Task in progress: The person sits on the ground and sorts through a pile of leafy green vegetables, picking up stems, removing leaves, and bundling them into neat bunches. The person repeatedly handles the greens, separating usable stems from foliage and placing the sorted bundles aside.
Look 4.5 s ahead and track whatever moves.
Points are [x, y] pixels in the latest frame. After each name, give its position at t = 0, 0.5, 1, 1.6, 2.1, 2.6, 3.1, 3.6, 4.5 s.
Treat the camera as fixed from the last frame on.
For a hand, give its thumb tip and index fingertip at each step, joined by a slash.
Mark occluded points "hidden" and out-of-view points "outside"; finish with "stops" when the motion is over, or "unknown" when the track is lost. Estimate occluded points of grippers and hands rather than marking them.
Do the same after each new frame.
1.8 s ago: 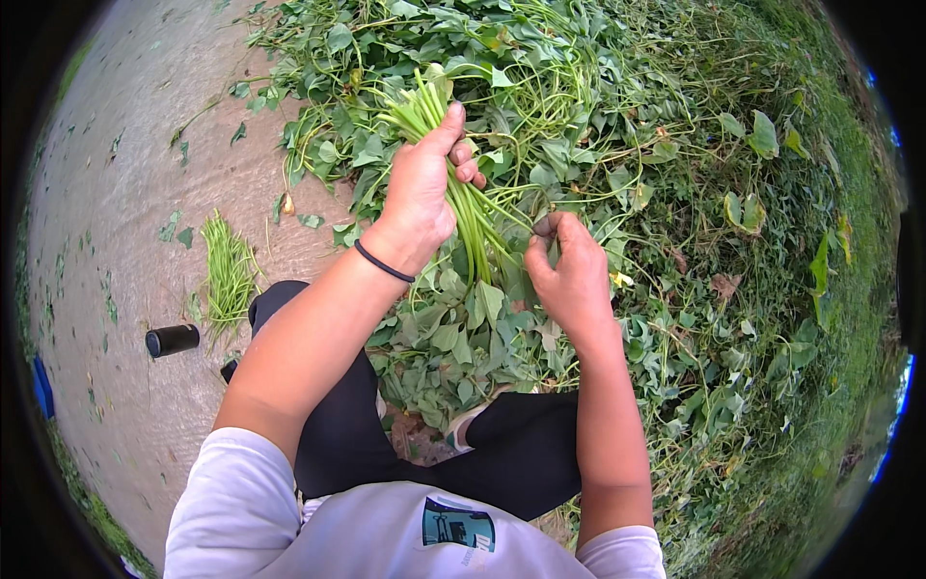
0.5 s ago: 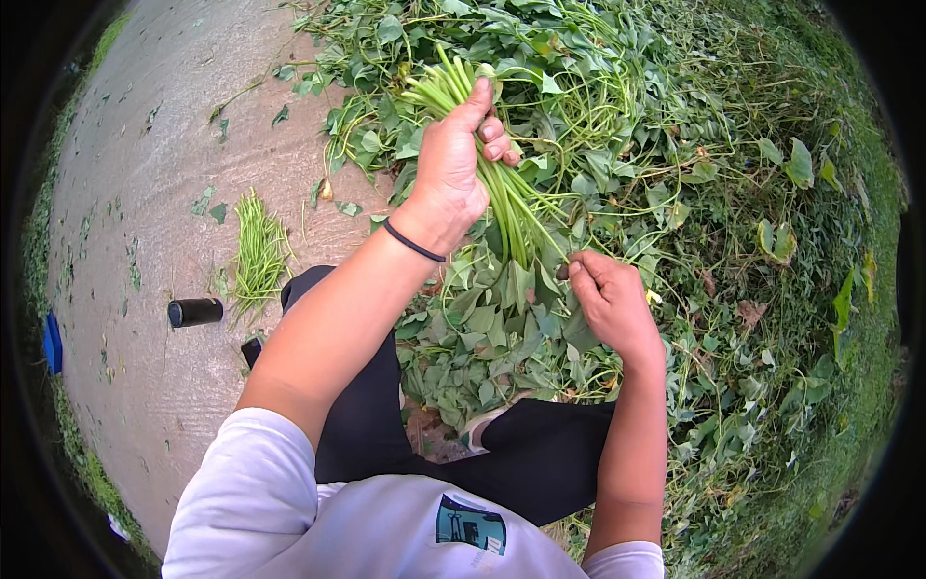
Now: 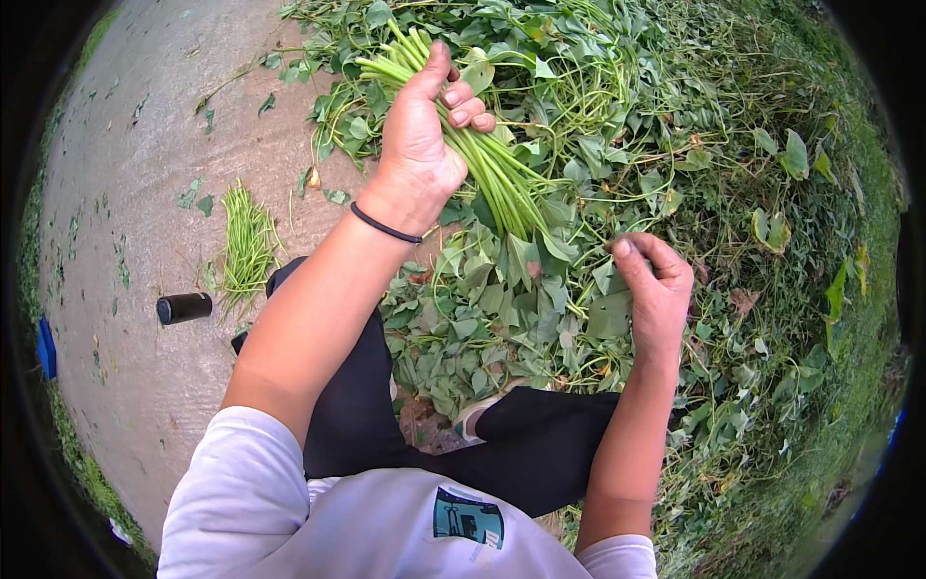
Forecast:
bundle of green stems: [459, 138] [507, 170] [464, 145] [486, 164] [469, 151] [454, 138] [474, 149] [479, 150] [504, 196]
handful of plucked leaves: [611, 304] [567, 288] [623, 303] [555, 323] [551, 319] [599, 265] [548, 288] [587, 266] [553, 300]
left hand: [431, 40]/[445, 73] [506, 83]/[510, 117] [432, 52]/[446, 85] [460, 69]/[472, 100] unknown
right hand: [622, 241]/[617, 239] [577, 223]/[584, 219] [648, 246]/[640, 242] [549, 235]/[564, 216] [548, 229]/[562, 213] [631, 218]/[620, 218] [532, 234]/[546, 229] [608, 213]/[604, 218] [561, 235]/[564, 228]

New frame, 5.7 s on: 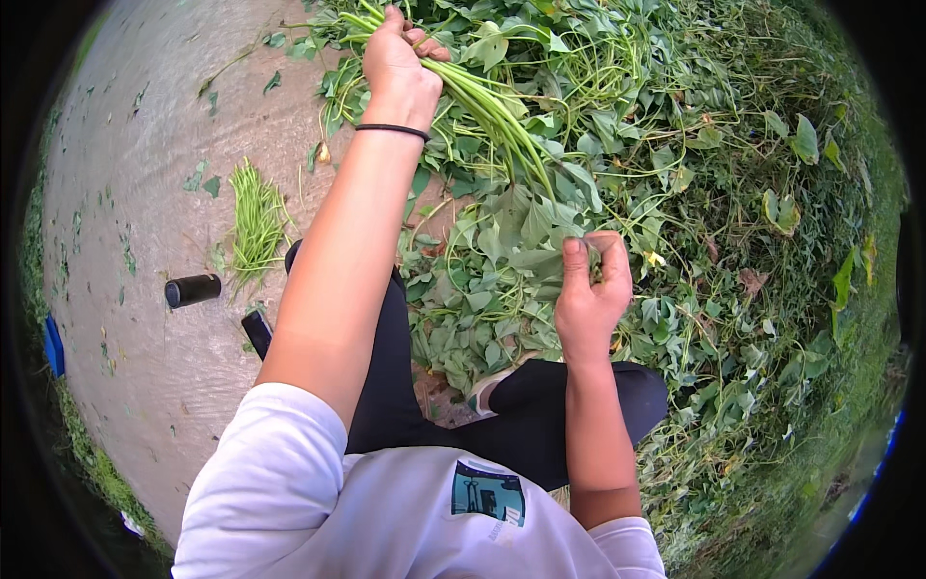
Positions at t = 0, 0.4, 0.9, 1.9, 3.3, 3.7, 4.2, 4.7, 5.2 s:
bundle of green stems: [463, 87] [465, 79] [509, 105] [479, 104] [435, 75] [433, 79] [461, 84] [464, 86] [429, 56]
handful of plucked leaves: [547, 258] [572, 245] [566, 226] [566, 250] [687, 243] [555, 268] [582, 267] [599, 270] [631, 244]
left hand: [372, 8]/[387, 27] outside outside/[501, 17] outside outside outside outside outside outside
right hand: [574, 243]/[583, 251] [593, 197]/[605, 179] [584, 177]/[593, 177] [574, 195]/[582, 193] [697, 195]/[689, 208] [540, 235]/[536, 216] [567, 224]/[572, 211] [587, 224]/[593, 220] [653, 185]/[645, 190]

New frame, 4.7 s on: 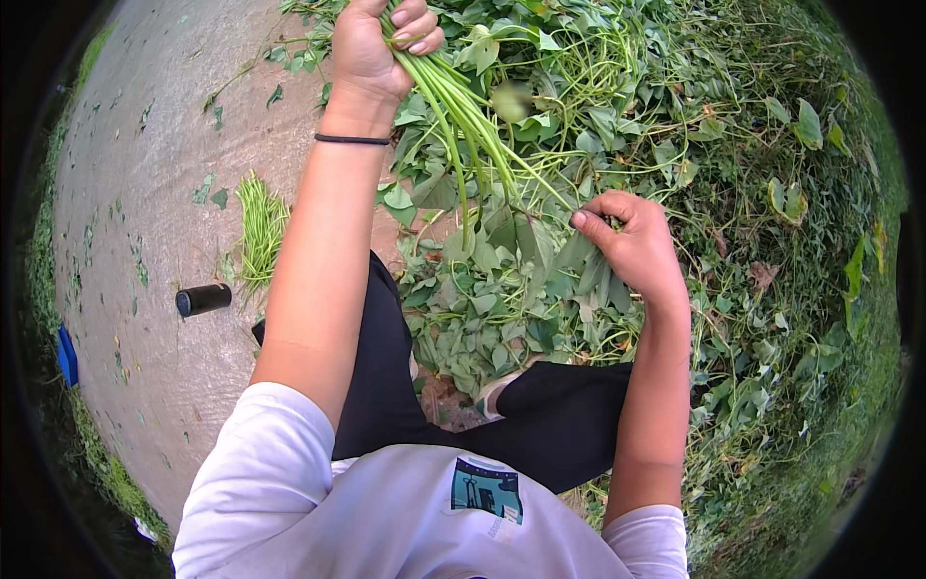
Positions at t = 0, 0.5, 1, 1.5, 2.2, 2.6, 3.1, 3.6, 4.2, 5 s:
bundle of green stems: [444, 90] [403, 63] [493, 133] [453, 95] [396, 75] [417, 89] [410, 70] [456, 78] [474, 78] [416, 59]
handful of plucked leaves: [593, 266] [627, 239] [558, 214] [622, 243] [625, 230] [544, 260] [547, 262] [533, 255] [508, 236] [487, 208]
left hand: outside outside [542, 55]/[550, 75] outside/[426, 17] outside/[315, 9] outside outside/[320, 8] outside/[380, 12] [355, 8]/[372, 26] [306, 15]/[319, 28]
right hand: [579, 220]/[585, 216] [646, 177]/[639, 182] [592, 138]/[568, 151] [624, 168]/[618, 192] [662, 185]/[652, 186] [517, 209]/[513, 186] [557, 204]/[546, 196] [594, 206]/[578, 200] [518, 205]/[541, 193] [499, 174]/[505, 174]

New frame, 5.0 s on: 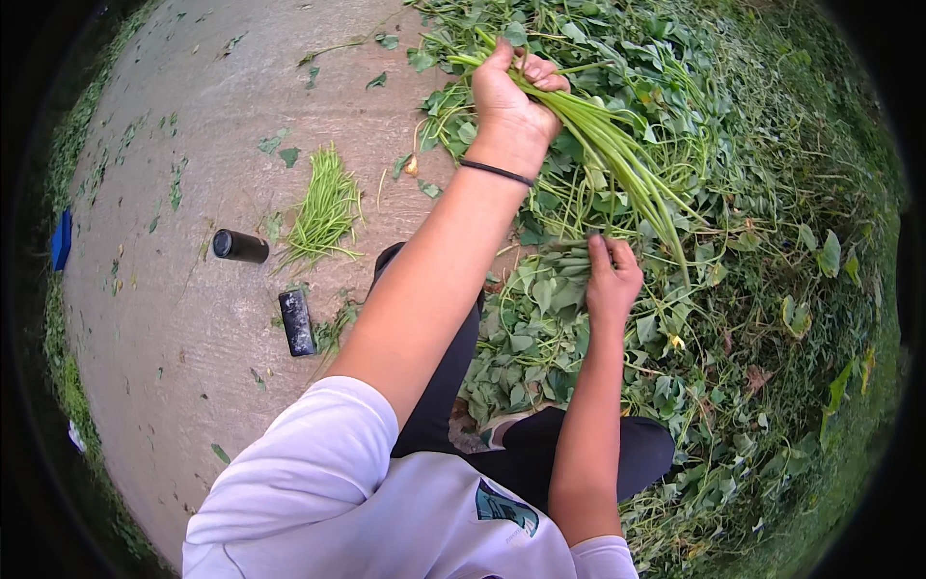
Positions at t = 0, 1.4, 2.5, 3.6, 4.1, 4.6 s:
bundle of green stems: [587, 127] [332, 189] stops
long leafy vine: hidden hidden hidden [537, 329] [613, 324] [681, 300]
left hand: [499, 35]/[513, 55] [652, 519]/[632, 503] [556, 301]/[546, 291] [530, 341]/[524, 339] [606, 313]/[616, 315] [650, 288]/[644, 296]
right hand: [594, 239]/[595, 240] [583, 293]/[590, 284] [519, 351]/[531, 329] [486, 354]/[498, 354] [714, 316]/[710, 319] [713, 314]/[697, 314]

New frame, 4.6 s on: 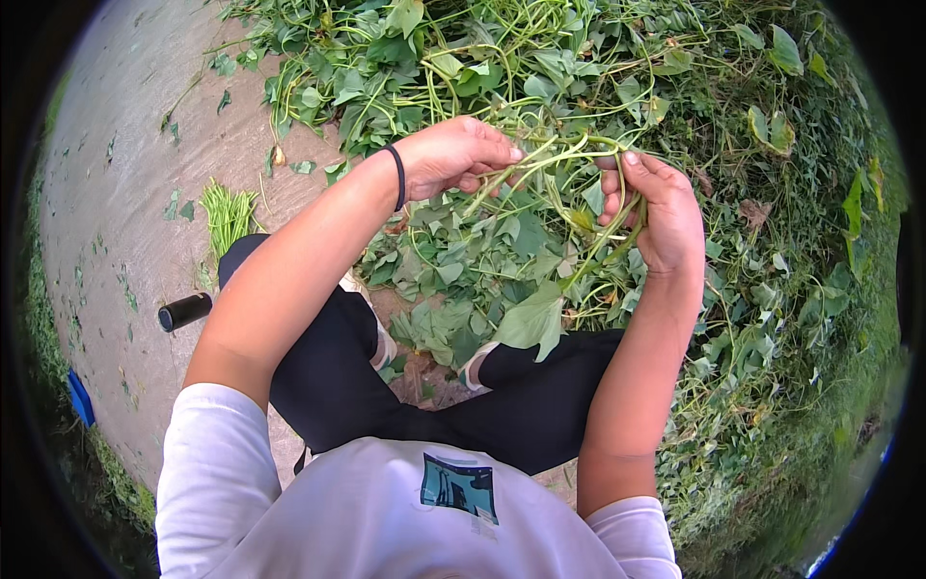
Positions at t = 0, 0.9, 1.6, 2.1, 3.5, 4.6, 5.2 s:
long leafy vine: [572, 151] [598, 189] [580, 178] [578, 198] [457, 40] [325, 77] [310, 84]
left hand: [520, 153]/[521, 167] [535, 263]/[524, 258] [486, 139]/[496, 127] [489, 189]/[498, 174] outside [262, 57]/[261, 46] [246, 62]/[246, 52]
right hand: [628, 151]/[605, 160] [631, 200]/[624, 201] [664, 214]/[659, 227] [691, 244]/[691, 236] [672, 235]/[677, 214] [253, 433]/[245, 369] [262, 367]/[264, 292]

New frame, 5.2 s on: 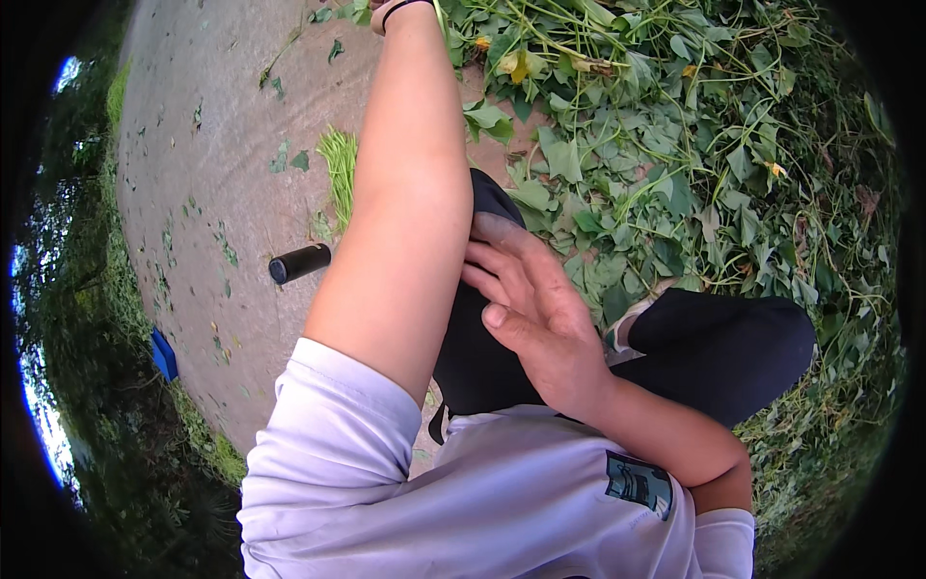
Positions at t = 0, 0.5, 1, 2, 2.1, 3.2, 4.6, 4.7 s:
long leafy vine: [444, 26] [434, 32] [430, 34] [728, 24] [735, 26] [787, 29] [685, 15] [658, 1]
single stalk with leaf: hidden hidden hidden hidden hidden hidden [756, 176] [799, 176]
left hand: [365, 4]/outside [355, 12]/[356, 3] [350, 18]/[351, 9] outside [715, 9]/[695, 2] [859, 280]/[838, 269] [702, 34]/[696, 45] [669, 14]/[667, 26]
right hand: [483, 314]/[477, 220] [445, 483]/[411, 426] [383, 476]/[359, 420] [738, 59]/[737, 61] [747, 58]/[740, 59] [815, 68]/[783, 40] [721, 81]/[730, 115] [765, 76]/[770, 109]

